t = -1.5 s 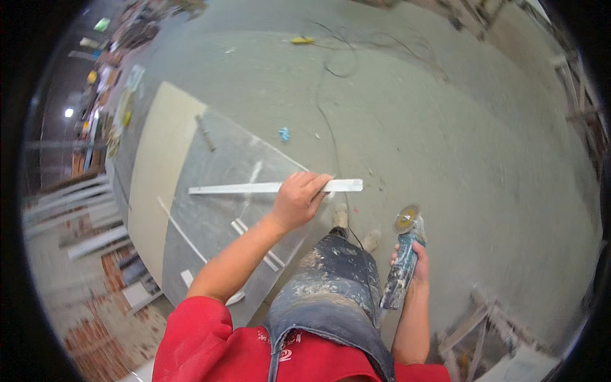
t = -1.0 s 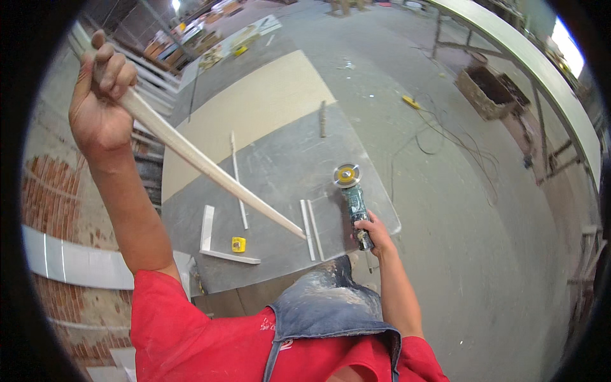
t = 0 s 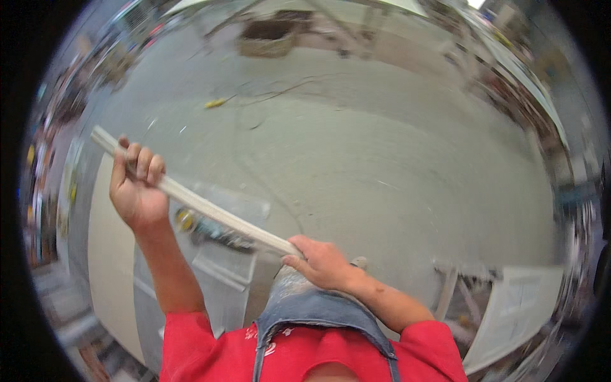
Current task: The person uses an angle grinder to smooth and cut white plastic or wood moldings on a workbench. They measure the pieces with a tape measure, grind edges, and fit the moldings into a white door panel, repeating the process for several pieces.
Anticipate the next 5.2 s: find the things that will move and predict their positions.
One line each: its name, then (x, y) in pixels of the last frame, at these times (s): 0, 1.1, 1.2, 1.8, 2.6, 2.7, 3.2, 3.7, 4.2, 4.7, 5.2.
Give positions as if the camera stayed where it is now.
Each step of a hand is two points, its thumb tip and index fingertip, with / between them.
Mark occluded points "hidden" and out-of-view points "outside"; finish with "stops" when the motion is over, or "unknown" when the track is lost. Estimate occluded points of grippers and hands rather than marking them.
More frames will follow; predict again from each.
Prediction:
long white molding strip: (196, 204) (526, 205) (533, 211) (567, 233) (524, 282) (523, 282) (518, 286) (521, 286) (524, 287) (572, 301) (528, 320)
long white molding strip: (199, 199) (513, 214) (520, 221) (521, 288) (501, 281) (500, 281) (507, 284) (504, 282) (504, 284) (517, 282) (517, 282)
left hand: (117, 150)/(125, 140) (525, 219)/(519, 225) (531, 223)/(525, 229) (564, 236)/(563, 240) (526, 279)/(523, 282) (525, 279)/(522, 283) (521, 281)/(520, 281) (523, 281)/(521, 281) (526, 283)/(524, 285) (575, 305)/(570, 311) (542, 318)/(538, 324)
right hand: (285, 261)/(289, 246) (509, 242)/(500, 237) (513, 243)/(506, 239) (516, 285)/(514, 289) (513, 280)/(514, 283) (512, 281)/(513, 284) (510, 284)/(509, 287) (509, 281)/(508, 283) (513, 282)/(513, 286) (530, 293)/(529, 298) (525, 316)/(524, 323)

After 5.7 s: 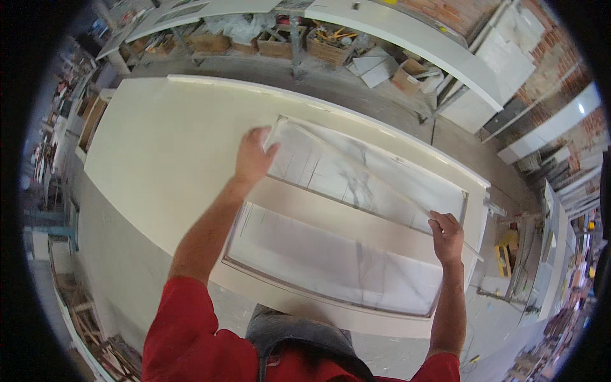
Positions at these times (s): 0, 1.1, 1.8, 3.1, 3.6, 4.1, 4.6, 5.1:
long white molding strip: (380, 179) (370, 155) (375, 154) hidden hidden hidden hidden hidden
left hand: (275, 144)/(269, 128) (261, 117)/(258, 113) (255, 113)/(253, 109) (363, 208)/(372, 193) (447, 277)/(457, 266) (493, 286)/(495, 278) (507, 291)/(508, 285) (523, 294)/(523, 287)
right hand: (431, 222)/(432, 214) (410, 179)/(410, 176) (410, 170)/(412, 165) (346, 351)/(348, 349) (442, 354)/(443, 350) (510, 314)/(512, 310) (532, 257)/(535, 248) (538, 267)/(539, 254)

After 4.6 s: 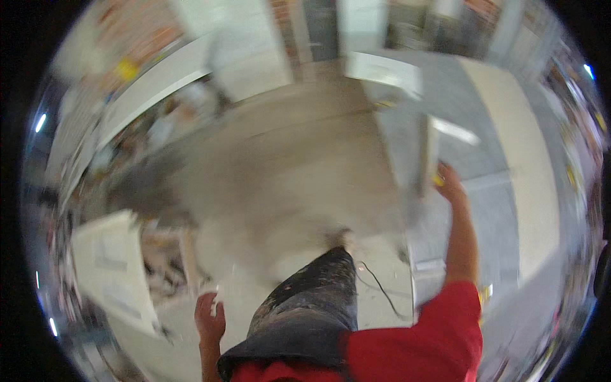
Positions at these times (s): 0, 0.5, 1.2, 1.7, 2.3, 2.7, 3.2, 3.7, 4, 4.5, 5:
yellow tape measure: (438, 179) (326, 236) (164, 363) outside (151, 368) (149, 364) (150, 363) (132, 351) (132, 343) (129, 334) (126, 325)
left hand: (219, 304)/(215, 294) (226, 315)/(219, 303) (168, 348)/(171, 344) (132, 280)/(133, 280) (141, 283)/(145, 283) (141, 284)/(145, 283) (142, 284)/(144, 283) (129, 258)/(129, 259) (137, 231)/(136, 234) stops
right hand: (434, 184)/(436, 165) (339, 241)/(336, 207) (187, 363)/(182, 346) outside (187, 380)/(186, 379) (186, 379)/(185, 379) (186, 379)/(186, 379) (175, 369)/(178, 368) (173, 358)/(174, 358) (175, 359)/(177, 359) (177, 362)/(178, 361)

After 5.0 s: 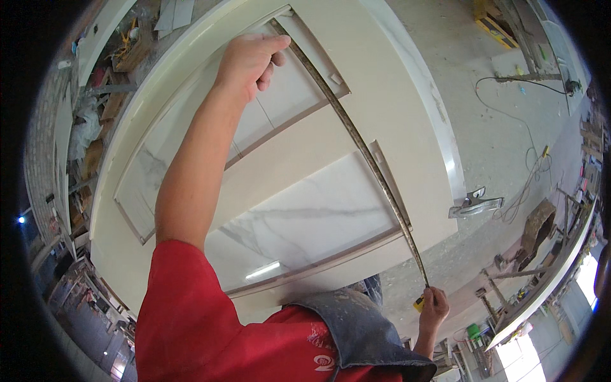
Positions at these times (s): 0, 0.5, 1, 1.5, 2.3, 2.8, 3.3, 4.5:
yellow tape measure: (420, 303) (419, 292) (421, 286) (430, 304) (507, 263) (544, 197) (564, 130) (578, 100)
left hand: (288, 39)/(282, 50) (286, 41)/(284, 50) (288, 41)/(285, 50) (274, 42)/(265, 54) (576, 199)/(571, 193) (555, 90)/(549, 83) (545, 57)/(543, 46) (554, 57)/(551, 56)
right hand: (427, 291)/(427, 289) (428, 292)/(427, 291) (429, 292)/(427, 293) (423, 291)/(422, 289) (517, 251)/(512, 246) (551, 185)/(547, 181) (566, 124)/(564, 126) (556, 56)/(552, 54)

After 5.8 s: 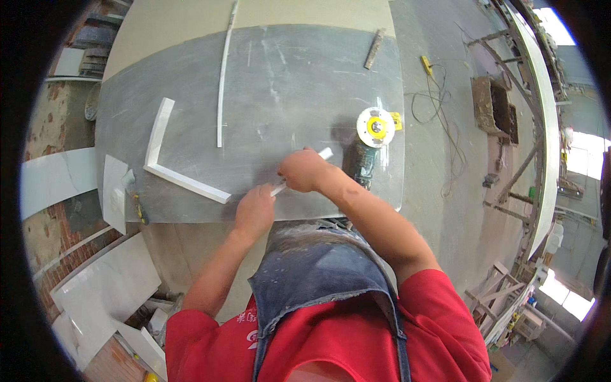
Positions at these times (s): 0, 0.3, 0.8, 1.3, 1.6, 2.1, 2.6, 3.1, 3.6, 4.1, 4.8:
yellow tape measure: (396, 121) (396, 121) (391, 124) (418, 168) (326, 255) (276, 279) (303, 251) (284, 244) (286, 234) stops
short white molding strip: (320, 155) (291, 162) (288, 170) (288, 182) stops
short white molding strip: (323, 158) (295, 165) (292, 172) (292, 183) stops
left hand: (272, 199)/(269, 188) (280, 197)/(271, 188) (285, 208)/(275, 200) (293, 215)/(273, 207) (336, 266)/(313, 238) (275, 276)/(278, 255) (318, 250)/(294, 231) (287, 244)/(287, 233) (290, 232)/(287, 228) stops
right hand: (291, 182)/(288, 176) (364, 154)/(364, 144) (385, 131)/(383, 110) (433, 162)/(416, 154) (328, 256)/(323, 236) (363, 175)/(378, 161) (318, 230)/(313, 227) (318, 157)/(318, 159) (314, 154)/(313, 155) (310, 160)/(311, 164) (307, 157)/(309, 161)

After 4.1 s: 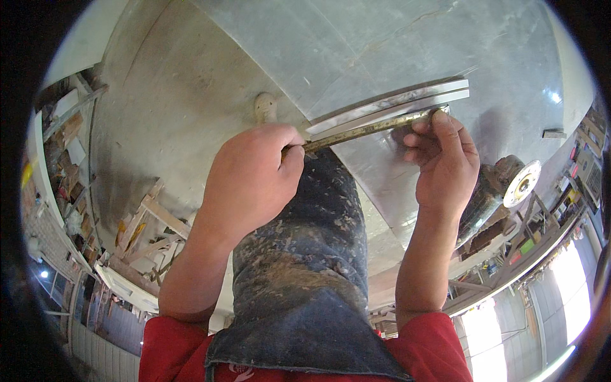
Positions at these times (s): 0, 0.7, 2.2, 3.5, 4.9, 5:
yellow tape measure: (287, 152) (289, 149) (290, 148) (295, 144) (322, 126) (332, 109)
left hand: (296, 151)/(293, 142) (297, 149)/(295, 140) (301, 145)/(295, 142) (297, 141)/(286, 144) (343, 121)/(309, 85) (358, 102)/(321, 63)
right hand: (443, 115)/(431, 116) (446, 109)/(435, 111) (447, 106)/(437, 109) (438, 95)/(424, 102) (450, 176)/(435, 175) (457, 197)/(448, 192)

